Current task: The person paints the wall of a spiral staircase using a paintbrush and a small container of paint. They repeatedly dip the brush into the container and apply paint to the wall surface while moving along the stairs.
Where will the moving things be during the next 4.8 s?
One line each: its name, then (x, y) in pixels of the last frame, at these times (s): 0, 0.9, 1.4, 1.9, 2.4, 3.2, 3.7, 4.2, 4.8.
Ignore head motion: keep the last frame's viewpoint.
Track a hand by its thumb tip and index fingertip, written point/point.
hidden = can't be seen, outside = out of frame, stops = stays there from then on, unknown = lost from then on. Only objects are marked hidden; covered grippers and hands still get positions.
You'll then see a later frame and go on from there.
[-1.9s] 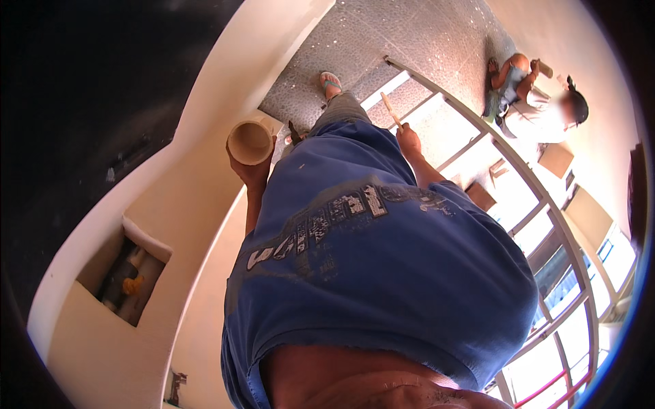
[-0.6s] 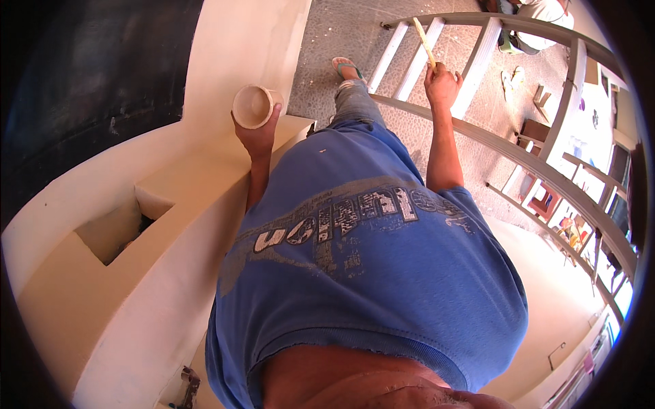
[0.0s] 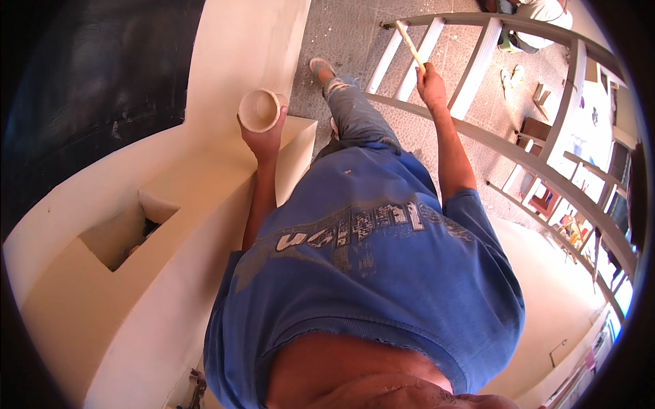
small beige paint cup: (261, 110) (281, 119) (301, 136) (302, 136) (309, 138) (302, 118) (293, 92) (303, 89) (301, 95)
paintbrush with orange-tipped handle: (411, 47) (366, 137) (379, 148) (372, 138) (366, 158) (358, 132) (340, 64) (323, 51) (318, 61)
left hand: (283, 106)/(251, 99) (302, 112)/(268, 112) (319, 130)/(288, 129) (316, 130)/(290, 127) (325, 132)/(298, 131) (316, 113)/(291, 113) (307, 88)/(286, 90) (315, 87)/(295, 87) (313, 95)/(292, 93)
right hand: (418, 67)/(423, 70) (378, 154)/(383, 147) (395, 170)/(398, 159) (380, 161)/(385, 153) (372, 183)/(379, 175) (365, 151)/(371, 152) (345, 76)/(348, 86) (327, 61)/(327, 64) (325, 70)/(323, 74)

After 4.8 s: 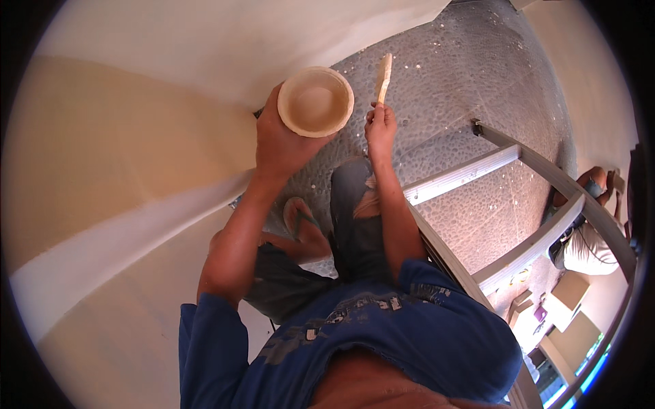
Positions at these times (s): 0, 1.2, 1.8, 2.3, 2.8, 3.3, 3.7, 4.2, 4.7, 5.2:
small beige paint cup: (315, 101) (304, 131) (311, 137) (311, 131) (311, 130) (308, 139) (307, 160) (303, 130) (303, 129) (319, 146)
paintbrush with orange-tipped handle: (383, 84) (378, 85) (387, 88) (398, 64) (435, 7) (408, 33) (406, 17) (342, 55) (269, 98) (337, 59)
left hand: (339, 125)/(303, 82) (330, 152)/(298, 111) (333, 158)/(305, 119) (332, 152)/(303, 114) (333, 152)/(303, 116) (330, 160)/(301, 122) (327, 181)/(295, 139) (329, 153)/(295, 112) (324, 153)/(292, 111) (332, 167)/(306, 121)
right hand: (378, 106)/(368, 107) (376, 106)/(370, 107) (385, 106)/(381, 111) (389, 84)/(392, 77) (429, 22)/(433, 14) (405, 46)/(406, 41) (399, 30)/(401, 27) (336, 77)/(339, 62) (298, 131)/(295, 117) (351, 68)/(349, 59)

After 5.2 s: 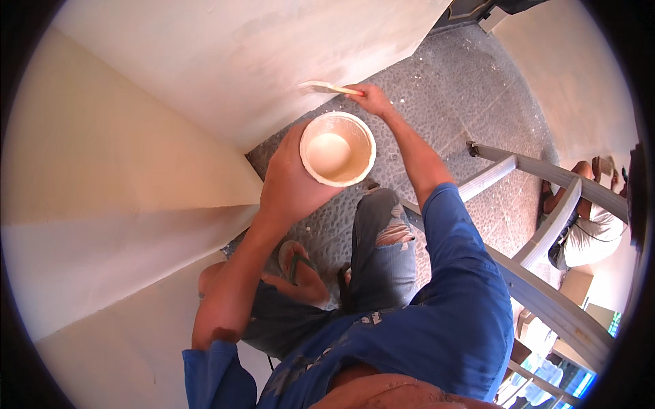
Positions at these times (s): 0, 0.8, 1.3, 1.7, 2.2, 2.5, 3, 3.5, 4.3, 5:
small beige paint cup: (338, 149) (328, 162) (321, 182) (321, 148) (312, 137) (306, 129) (307, 122) (311, 135) (325, 143) (313, 132)
paintbrush with orange-tipped handle: (333, 88) (385, 76) (397, 59) (341, 97) (344, 114) (383, 85) (392, 74) (363, 119) (336, 136) (351, 129)
left hand: (352, 173)/(325, 123) (342, 183)/(313, 136) (332, 202)/(305, 149) (341, 170)/(314, 124) (334, 156)/(306, 118) (325, 149)/(297, 116) (327, 142)/(296, 110) (334, 154)/(307, 116) (338, 162)/(315, 123) (329, 152)/(306, 118)
right hand: (346, 96)/(344, 88) (394, 87)/(398, 81) (393, 73)/(395, 69) (343, 116)/(346, 105) (356, 129)/(356, 125) (405, 104)/(404, 99) (424, 107)/(420, 97) (393, 114)/(390, 100) (357, 120)/(350, 109) (387, 130)/(382, 118)

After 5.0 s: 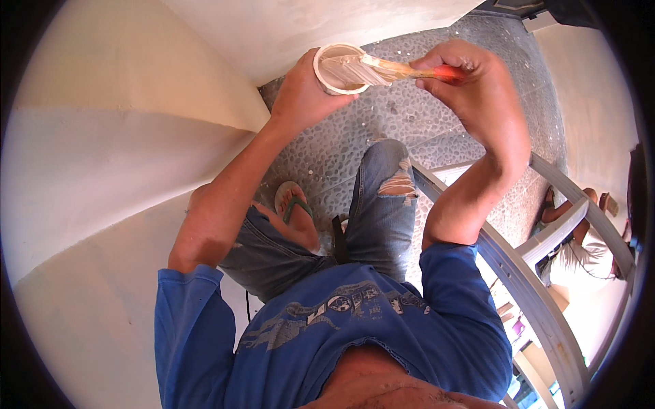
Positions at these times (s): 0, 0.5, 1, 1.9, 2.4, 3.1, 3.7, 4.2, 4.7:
small beige paint cup: (341, 70) (333, 66) (324, 54) (311, 47) (318, 48) (301, 95) (295, 68) (303, 68) (343, 77)
paintbrush with orange-tipped handle: (387, 71) (394, 74) (397, 69) (397, 70) (420, 46) (430, 24) (336, 51) (366, 66) (416, 73)
left hand: (354, 94)/(336, 54) (352, 89)/(328, 52) (349, 77)/(317, 43) (342, 67)/(307, 41) (348, 69)/(312, 38) (333, 119)/(290, 73) (330, 92)/(292, 57) (338, 93)/(301, 55) (365, 104)/(339, 58)
right hand: (424, 81)/(423, 68) (433, 97)/(435, 85) (427, 101)/(432, 90) (422, 106)/(429, 94) (420, 72)/(422, 66) (427, 33)/(424, 36) (331, 69)/(333, 72) (367, 83)/(366, 85) (408, 86)/(406, 89)

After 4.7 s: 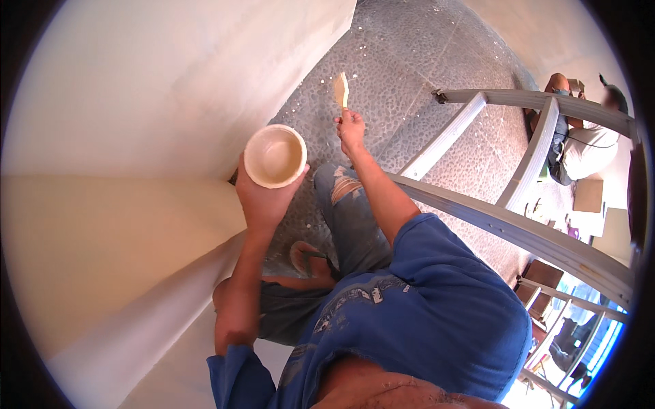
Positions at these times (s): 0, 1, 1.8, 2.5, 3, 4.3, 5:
small beige paint cup: (275, 156) (279, 212) (286, 205) (282, 207) (279, 203) (268, 207) (269, 209)
paintbrush with orange-tipped handle: (343, 94) (364, 31) (298, 84) (243, 170) (310, 113) (297, 88) (286, 150)
left hand: (304, 167)/(264, 144) (308, 224)/(263, 186) (314, 219)/(272, 178) (310, 219)/(268, 178) (308, 217)/(266, 176) (297, 216)/(255, 180) (298, 220)/(254, 184)
right hand: (343, 110)/(343, 112) (361, 32)/(362, 33) (296, 100)/(298, 101) (254, 186)/(254, 185) (314, 134)/(314, 136) (296, 102)/(297, 105) (292, 169)/(292, 172)

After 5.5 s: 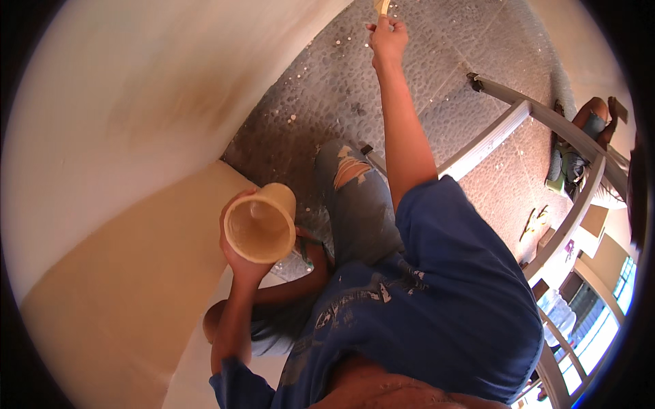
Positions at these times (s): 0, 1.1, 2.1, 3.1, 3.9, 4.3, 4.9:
small beige paint cup: (260, 225) (278, 180) (275, 132) (282, 124) (287, 125) (268, 128) (266, 128)
paintbrush with orange-tipped handle: (383, 7) (354, 83) (326, 88) (281, 108) (280, 122) (271, 109) (305, 94)
left hand: (293, 234)/(245, 195) (302, 188)/(264, 165) (303, 137)/(265, 122) (306, 127)/(268, 111) (313, 128)/(270, 108) (296, 130)/(254, 116) (294, 127)/(252, 114)
right hand: (381, 16)/(384, 20) (354, 106)/(358, 103) (362, 71)/(356, 66) (282, 94)/(281, 80) (275, 111)/(271, 97) (270, 97)/(275, 83) (340, 74)/(340, 71)

